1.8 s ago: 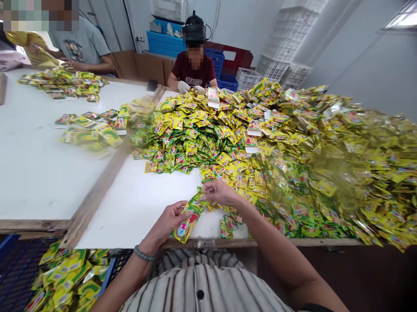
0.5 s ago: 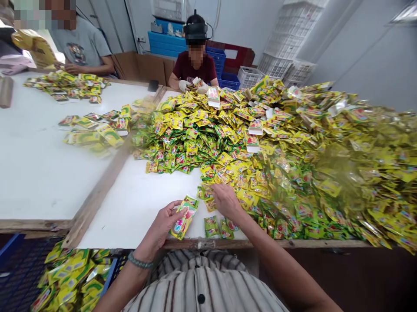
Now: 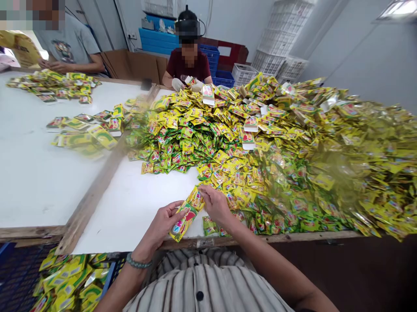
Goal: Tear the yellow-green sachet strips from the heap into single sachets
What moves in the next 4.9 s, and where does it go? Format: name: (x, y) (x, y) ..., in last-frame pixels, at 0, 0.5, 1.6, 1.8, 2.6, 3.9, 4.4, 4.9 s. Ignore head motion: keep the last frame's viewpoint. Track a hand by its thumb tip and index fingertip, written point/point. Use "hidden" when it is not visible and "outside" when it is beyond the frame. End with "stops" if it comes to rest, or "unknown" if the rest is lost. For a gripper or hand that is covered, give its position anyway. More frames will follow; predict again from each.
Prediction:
small bunch of yellow sachets: hidden hidden hidden hidden hidden (207, 170) (187, 197) (192, 199)
left hand: (189, 210)/(189, 202) (193, 208)/(195, 203) (193, 207)/(194, 199) (192, 207)/(193, 199) (194, 210)/(194, 200) (132, 143)/(132, 150) (194, 199)/(194, 191) (196, 206)/(193, 191)
right hand: (202, 193)/(196, 190) (196, 198)/(198, 194) (194, 209)/(196, 201) (193, 210)/(195, 196) (197, 206)/(199, 195) (205, 175)/(196, 170) (193, 199)/(188, 190) (196, 198)/(199, 192)

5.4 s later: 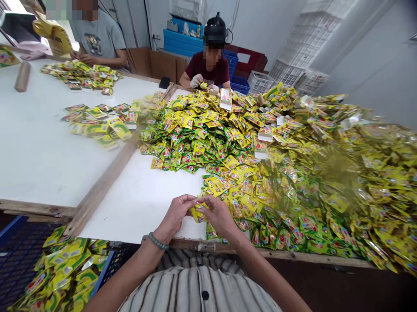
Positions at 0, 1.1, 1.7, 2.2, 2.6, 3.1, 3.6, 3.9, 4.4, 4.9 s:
small bunch of yellow sachets: (199, 211) (209, 195) (220, 194) (222, 193) (224, 193) (226, 193) (205, 192) (215, 188) (218, 183) (211, 190)
yellow-green watermelon-print packet: (225, 99) (225, 99) (225, 99) (230, 89) (235, 77) (200, 177) (191, 176) (192, 190) (198, 202) (204, 203)
yellow-green watermelon-print packet: hidden hidden hidden hidden hidden (193, 178) (178, 172) stops
left hand: (201, 200)/(200, 201) (208, 192)/(200, 186) (228, 100)/(216, 87) (236, 109)/(240, 98) (231, 104)/(226, 101) (178, 169)/(185, 159) (198, 177)/(195, 176) (200, 197)/(196, 188) (205, 205)/(202, 199) (209, 212)/(206, 199)
right hand: (199, 209)/(198, 204) (206, 191)/(205, 192) (218, 191)/(217, 188) unknown

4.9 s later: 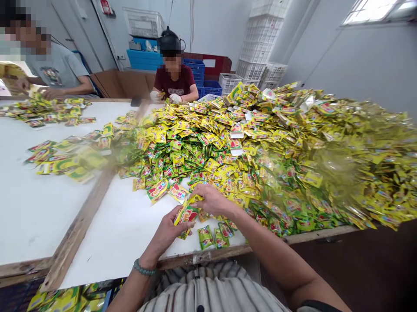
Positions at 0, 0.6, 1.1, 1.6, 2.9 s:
yellow-green watermelon-print packet: (186, 215) (183, 217) (179, 236) hidden (20, 187)
left hand: (194, 223)/(191, 209) (191, 224)/(189, 214) (191, 230)/(192, 223) (108, 163)/(65, 153) (197, 222)/(192, 216)
right hand: (191, 205)/(189, 201) (190, 206)/(191, 206) (179, 219)/(185, 227) (181, 186)/(181, 185) (199, 218)/(199, 220)

